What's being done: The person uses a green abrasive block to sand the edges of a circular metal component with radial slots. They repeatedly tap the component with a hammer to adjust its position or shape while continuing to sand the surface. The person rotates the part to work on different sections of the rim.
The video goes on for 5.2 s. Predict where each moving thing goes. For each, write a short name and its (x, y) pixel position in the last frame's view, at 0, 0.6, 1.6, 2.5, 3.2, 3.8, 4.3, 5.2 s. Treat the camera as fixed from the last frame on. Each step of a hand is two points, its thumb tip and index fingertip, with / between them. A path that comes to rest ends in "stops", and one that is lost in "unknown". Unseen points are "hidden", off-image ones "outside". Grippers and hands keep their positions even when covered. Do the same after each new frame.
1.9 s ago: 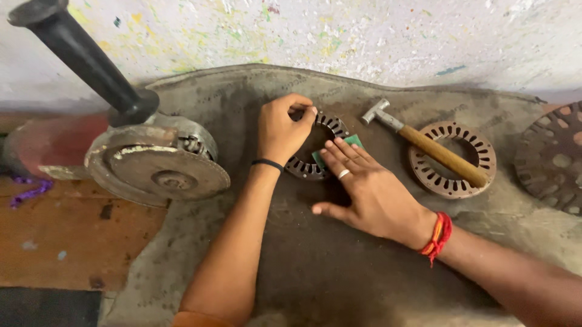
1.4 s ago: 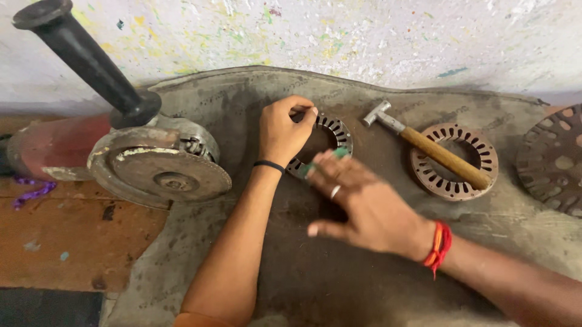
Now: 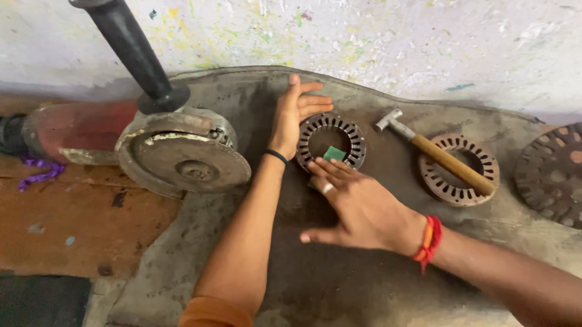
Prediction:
green abrasive block: (331, 158) (327, 175) hidden (313, 176) (315, 176) (309, 165) (305, 156) (308, 143)
dark slotted metal ring: (330, 145) (335, 148) (338, 153) stops
left hand: (291, 77)/(320, 87) (313, 82)/(333, 94) (318, 84)/(341, 99) (309, 80)/(340, 96) (307, 79)/(341, 97) (307, 77)/(342, 95) (306, 78)/(341, 97) (289, 75)/(334, 90)
right hand: (310, 239)/(317, 178) (336, 188)/(334, 166) (327, 202)/(322, 174) (305, 245)/(317, 174) (298, 243)/(316, 171) (298, 240)/(317, 169) (297, 231)/(316, 160) (299, 209)/(317, 144)

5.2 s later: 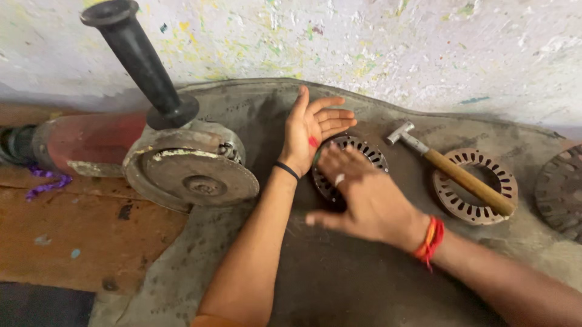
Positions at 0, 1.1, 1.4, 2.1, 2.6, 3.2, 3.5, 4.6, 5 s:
green abrasive block: (317, 157) hidden hidden (335, 135) (327, 144) (318, 150) (328, 134) (382, 170) (385, 141)
wooden-handled hammer: (449, 170) (449, 170) (449, 170) (449, 170) (449, 170) (449, 170) (449, 170) (449, 155) (449, 158)
left hand: (297, 88)/(344, 102) (298, 89)/(343, 102) (298, 88)/(344, 102) (300, 88)/(343, 101) (296, 89)/(341, 100) (287, 85)/(327, 91) (287, 86)/(326, 93) (381, 180)/(378, 156) (378, 147)/(371, 141)
right hand: (308, 226)/(326, 158) (314, 209)/(330, 150) (315, 206)/(328, 152) (323, 182)/(337, 143) (321, 189)/(328, 152) (315, 203)/(322, 153) (319, 190)/(331, 146) (438, 148)/(456, 130) (433, 161)/(446, 156)

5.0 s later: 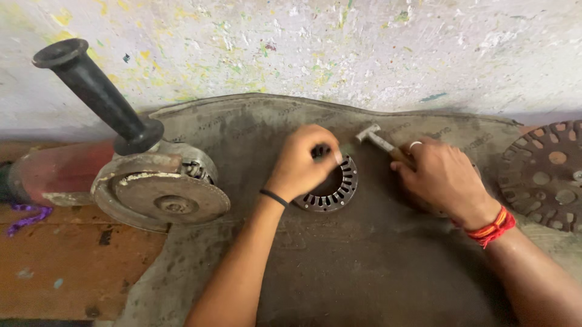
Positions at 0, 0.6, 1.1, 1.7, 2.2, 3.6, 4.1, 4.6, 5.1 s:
green abrasive block: (345, 150) hidden hidden (270, 146) stops
wooden-handled hammer: (406, 161) (333, 192) (351, 185) (325, 193) (332, 189) (357, 157) (347, 168) (341, 179) (337, 183)
left hand: (339, 156)/(333, 150) (275, 119)/(275, 115) (253, 109)/(277, 112) (245, 110)/(271, 114) (241, 111)/(268, 113) (245, 111)/(272, 116) (245, 112)/(272, 117) (241, 112)/(267, 116) (241, 112)/(265, 117)
right hand: (394, 164)/(406, 158) (328, 208)/(323, 175) (344, 205)/(342, 167) (329, 207)/(319, 168) (338, 206)/(327, 170) (365, 174)/(363, 153) (354, 180)/(362, 178) (350, 189)/(360, 185) (347, 193)/(356, 198)

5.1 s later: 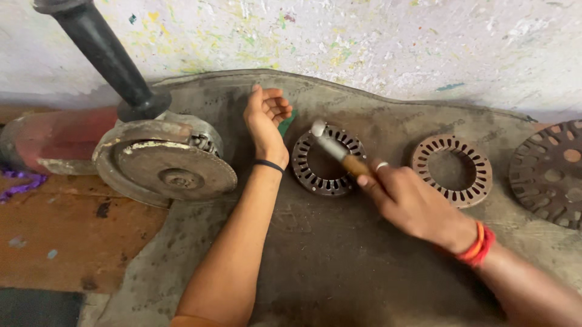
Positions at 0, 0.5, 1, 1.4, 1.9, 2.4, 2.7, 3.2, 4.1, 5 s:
green abrasive block: (286, 124) (286, 124) (296, 111) (325, 128) (369, 156) (370, 158) (357, 166) (370, 151) (369, 155) (378, 150)
wooden-handled hammer: (356, 166) (360, 162) (420, 137) (425, 142) stops
left hand: (255, 88)/(279, 95) (260, 92)/(278, 94) (297, 116)/(289, 103) (296, 107)/(300, 97) (372, 138)/(364, 130) (343, 112)/(340, 111) (333, 106)/(331, 110) (334, 104)/(332, 110) (325, 103)/(327, 111) (331, 144)/(318, 124)
right hand: (364, 176)/(372, 182) (377, 167)/(383, 176) (425, 130)/(438, 126) (407, 139)/(413, 128) (371, 165)/(386, 128) (375, 168)/(374, 144) (334, 230)/(347, 169) (343, 216)/(367, 152) (338, 233)/(354, 161) (394, 156)/(392, 149)

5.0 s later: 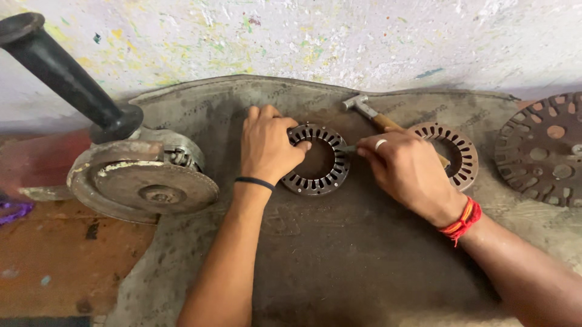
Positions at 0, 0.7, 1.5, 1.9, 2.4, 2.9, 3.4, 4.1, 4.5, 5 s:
green abrasive block: (347, 149) (339, 160) (329, 172) hidden hidden hidden hidden (314, 151) (308, 145) (300, 138)
dark slotted metal ring: (314, 159) (315, 132) (319, 141) (316, 140) (316, 136) (321, 136) stops
left hand: (308, 145)/(293, 127) (312, 124)/(304, 108) (322, 126)/(326, 106) (326, 124)/(329, 107) (324, 123)/(327, 108) (332, 125)/(333, 109) (332, 124)/(335, 108) (326, 121)/(329, 107) (325, 123)/(327, 109) (330, 124)/(332, 108)
right hand: (367, 152)/(365, 145) (354, 155)/(358, 150) (345, 187)/(344, 176) (347, 162)/(345, 151) (307, 205)/(309, 155) (306, 210)/(327, 167) (306, 213)/(320, 156) (308, 225)/(320, 155) (301, 220)/(314, 153) (308, 226)/(320, 148)

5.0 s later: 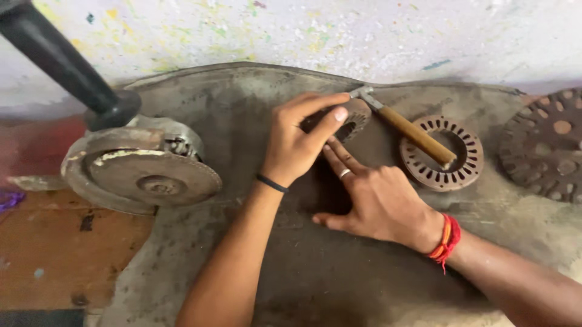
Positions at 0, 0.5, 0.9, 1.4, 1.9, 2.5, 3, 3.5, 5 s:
green abrasive block: (308, 127) (300, 119) hidden hidden hidden hidden hidden hidden (318, 141)
dark slotted metal ring: (338, 124) (335, 121) (337, 127) (336, 124) (338, 122) (344, 119) (322, 125) (329, 117) (329, 119)
left hand: (342, 113)/(344, 96) (333, 109)/(339, 96) (336, 111)/(338, 96) (335, 107)/(338, 92) (335, 110)/(326, 90) (338, 110)/(338, 88) (324, 110)/(333, 90) (335, 108)/(338, 92) (333, 110)/(331, 99)
right hand: (314, 218)/(328, 138) (317, 216)/(322, 135) (322, 227)/(310, 148) (333, 215)/(311, 146) (339, 168)/(322, 153) (335, 163)/(322, 136) (332, 200)/(314, 141) (329, 193)/(321, 137) (338, 159)/(325, 145)

